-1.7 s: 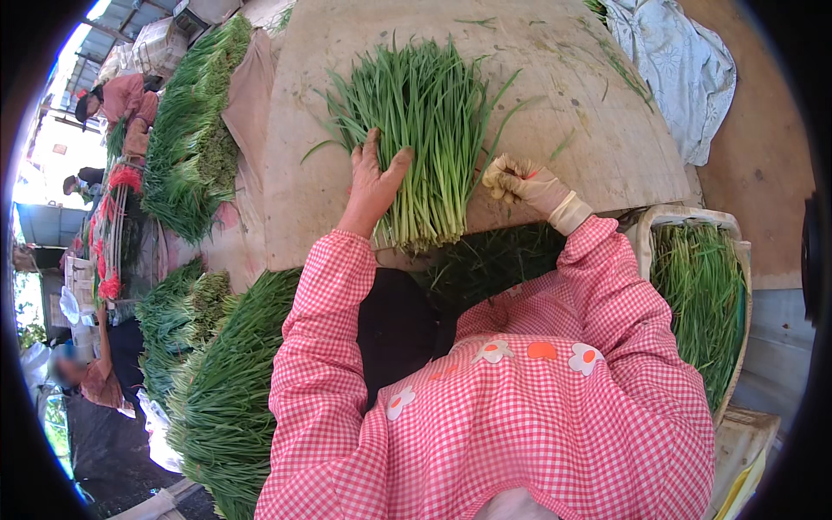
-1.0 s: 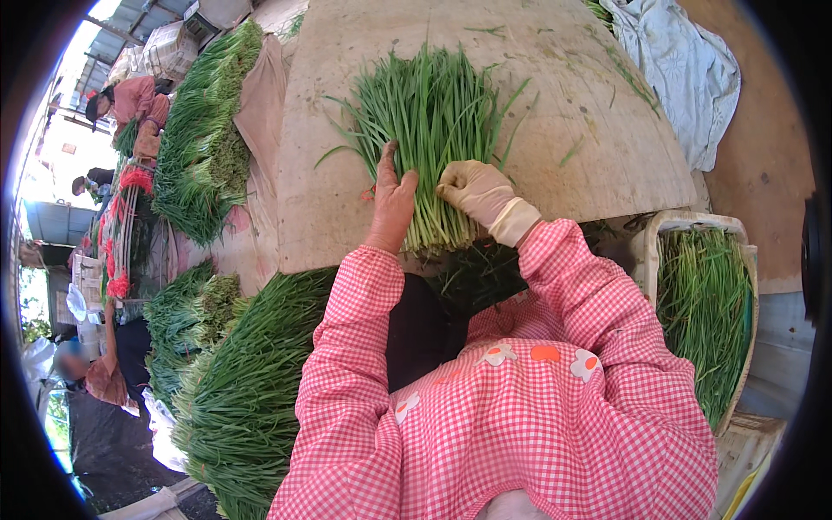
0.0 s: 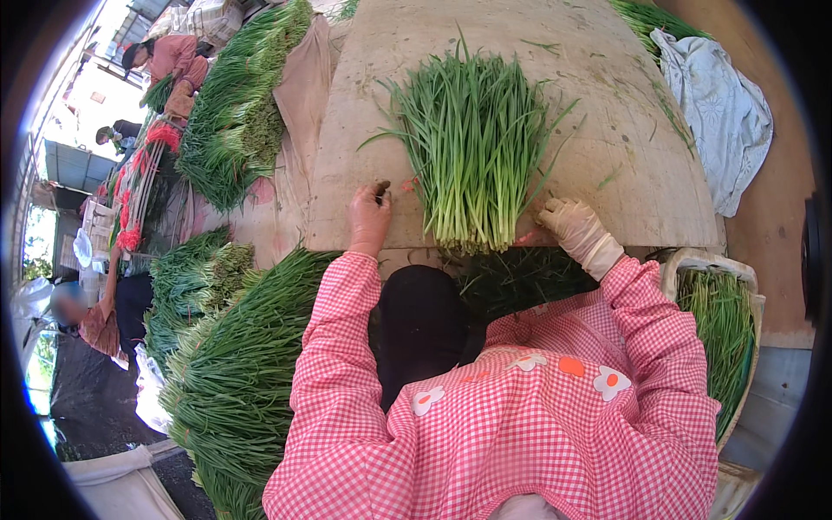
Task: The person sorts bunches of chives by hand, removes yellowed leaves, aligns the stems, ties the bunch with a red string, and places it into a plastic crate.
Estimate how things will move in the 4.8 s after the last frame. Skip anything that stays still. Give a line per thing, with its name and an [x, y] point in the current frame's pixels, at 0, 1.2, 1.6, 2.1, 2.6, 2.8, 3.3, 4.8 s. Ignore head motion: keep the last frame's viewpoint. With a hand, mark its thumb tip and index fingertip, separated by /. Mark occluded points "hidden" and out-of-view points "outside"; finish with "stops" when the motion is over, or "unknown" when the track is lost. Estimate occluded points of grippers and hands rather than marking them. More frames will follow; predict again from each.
bunch of green chives: [471, 151] [472, 148] [471, 139] [504, 154] [517, 159] [516, 159] [509, 160] [514, 166]
red string: [408, 186] [486, 152] [470, 164] [460, 167] [449, 171] [451, 167] [467, 161] [452, 176]
left hand: [387, 190]/[385, 183] [445, 158]/[444, 158] [468, 217]/[430, 168] [473, 231]/[457, 180] [447, 173]/[444, 164] [449, 166]/[448, 163] [421, 164]/[430, 160] [450, 174]/[448, 173]
right hand: [550, 225]/[542, 220] [495, 174]/[495, 179] [472, 181]/[469, 191] [474, 212]/[470, 216] [464, 181]/[463, 190] [462, 174]/[463, 185] [480, 169]/[480, 185] [464, 178]/[469, 193]

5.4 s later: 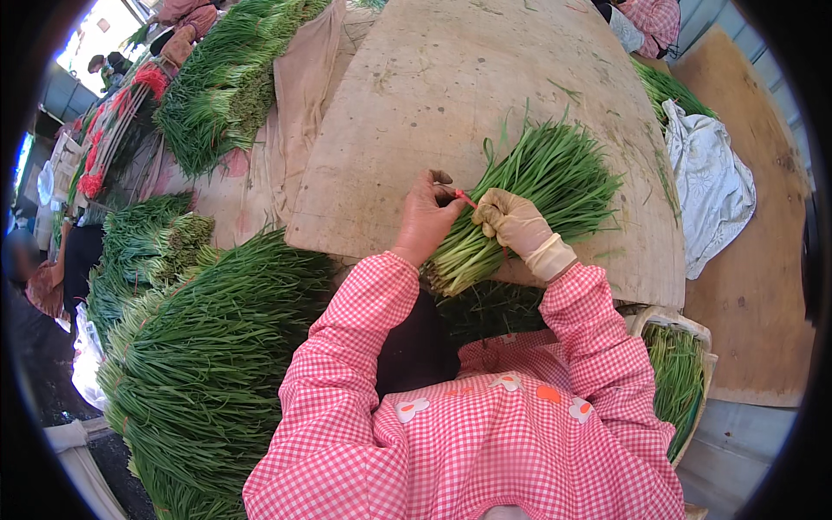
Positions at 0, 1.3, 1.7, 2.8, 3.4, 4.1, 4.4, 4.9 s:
bunch of green chives: [523, 201] [524, 204] [528, 198] [519, 205] [487, 231] [487, 245] [483, 242] [510, 268]
red string: [464, 198] [468, 211] [475, 225] [488, 257] [481, 268] [483, 267] [482, 265] [488, 322]
left hand: [462, 201]/[450, 179] [456, 253]/[445, 221] [490, 267]/[466, 212] [476, 262]/[468, 188] [471, 289]/[481, 284] [479, 288]/[488, 282] [475, 286]/[486, 282] [483, 340]/[487, 310]
right hand: [479, 207]/[479, 219] [475, 205]/[474, 213] [467, 220]/[465, 218] [488, 338]/[474, 343] [501, 321]/[485, 287] [516, 359]/[527, 339] [528, 402]/[529, 396] [538, 282]/[514, 263]

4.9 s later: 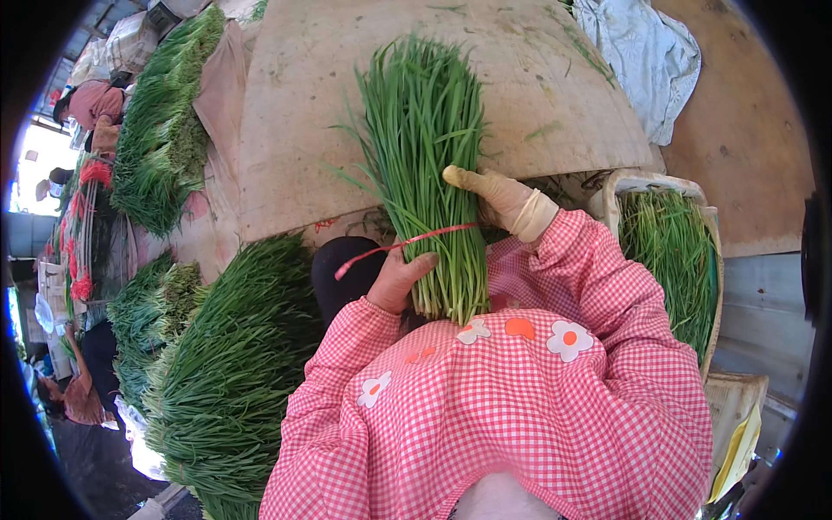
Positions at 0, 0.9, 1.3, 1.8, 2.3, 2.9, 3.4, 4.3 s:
bunch of green chives: [429, 175] [369, 47] [377, 78] [372, 128] [377, 135] [377, 132] [371, 137] [377, 132]
red string: [429, 234] [411, 185] [403, 162] [375, 148] [375, 160] [384, 162] [379, 160] [388, 151]
left hand: [432, 252]/[434, 226] [380, 104]/[367, 77] [350, 81]/[357, 72] [323, 115]/[322, 98] [397, 123]/[399, 115] [352, 121]/[348, 104] [343, 205]/[371, 195] [381, 181]/[408, 175]
right hand: [452, 174]/[432, 170] [407, 106]/[402, 84] [376, 91]/[390, 66] [417, 143]/[404, 124] [393, 145]/[384, 140] [450, 159]/[435, 148] [417, 186]/[414, 160] [447, 200]/[449, 191]

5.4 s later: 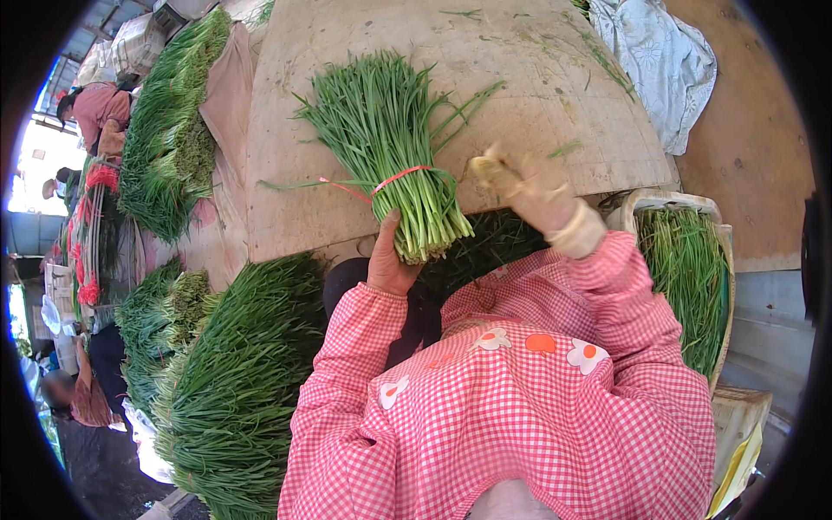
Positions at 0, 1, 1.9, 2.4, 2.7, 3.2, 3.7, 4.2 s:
left hand: [391, 209]/[415, 197] [379, 220]/[410, 205] [386, 216]/[416, 202] [385, 216]/[417, 204] [386, 216]/[415, 203] [386, 215]/[417, 203] [386, 214]/[417, 201] [390, 213]/[397, 200]
right hand: [475, 178]/[482, 183] [412, 129]/[424, 137] [416, 183]/[426, 187] [433, 198]/[434, 201] [550, 233]/[549, 244] [441, 232]/[439, 216] [468, 327]/[469, 317] [407, 226]/[394, 198]

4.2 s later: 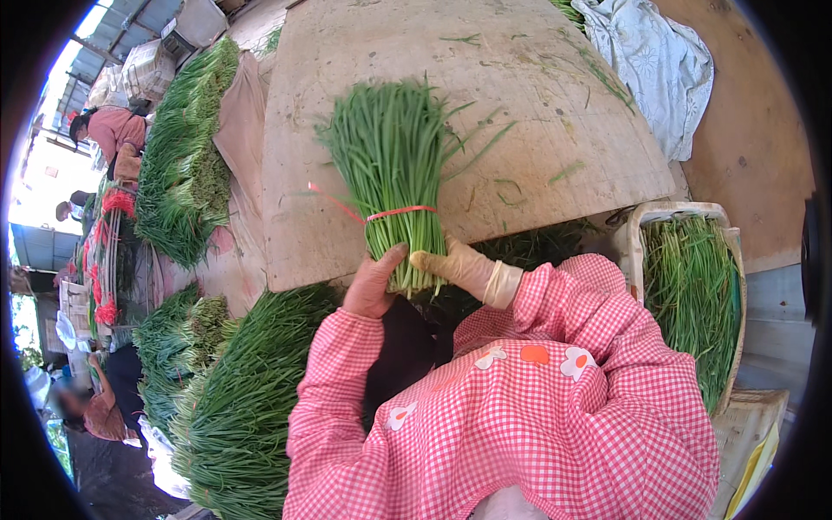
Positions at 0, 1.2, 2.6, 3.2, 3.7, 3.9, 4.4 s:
bunch of green chives: [395, 179] [464, 175] [472, 167] [477, 168] [448, 192] [441, 254] [465, 276]
red string: [398, 211] [429, 189] [423, 192] [430, 215] [420, 197] [451, 258] [479, 303]
left hand: [400, 245]/[407, 231] [360, 268]/[328, 219] [434, 220]/[400, 171] [422, 213]/[401, 172] [431, 268]/[409, 244] [430, 267]/[408, 222] [475, 293]/[451, 243]
right hand: [416, 258]/[403, 230] [570, 163]/[555, 124] [433, 156]/[429, 176] [454, 298]/[452, 285] [448, 222]/[448, 177] [441, 306]/[438, 241] [491, 230]/[479, 183]

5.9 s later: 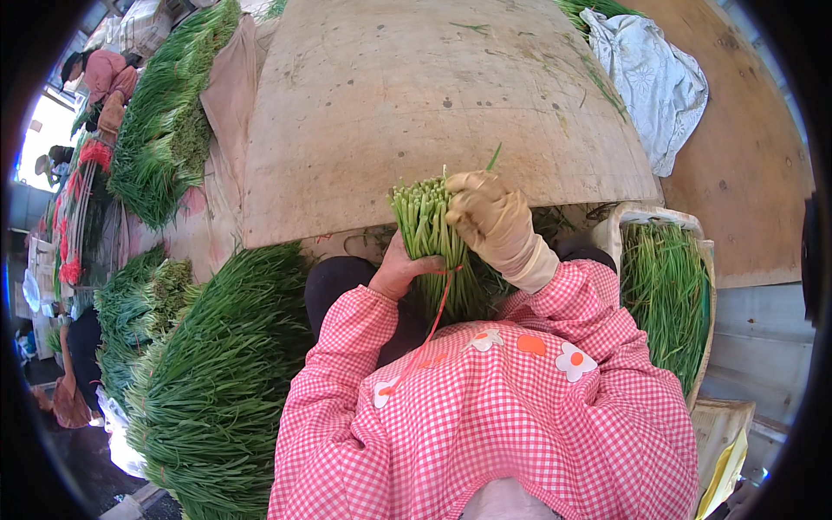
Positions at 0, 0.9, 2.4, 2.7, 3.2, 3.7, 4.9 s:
bunch of green chives: [449, 260] [454, 209] [385, 220] [373, 195] [307, 222] [321, 212] [223, 440]
red string: [450, 276] [431, 180] [282, 169] [276, 164] [227, 272] [234, 257] [159, 446]
left hand: [444, 265]/[443, 219] [383, 197]/[407, 179] [299, 198]/[291, 175] [288, 182]/[309, 160] [232, 263]/[238, 238] [238, 252]/[247, 225] [175, 465]/[160, 425]
right hand: [458, 209]/[463, 201] [460, 232]/[462, 174] [495, 295]/[488, 290] [480, 283]/[476, 278] [444, 287]/[443, 281] [409, 206]/[412, 205] [481, 179]/[478, 177]

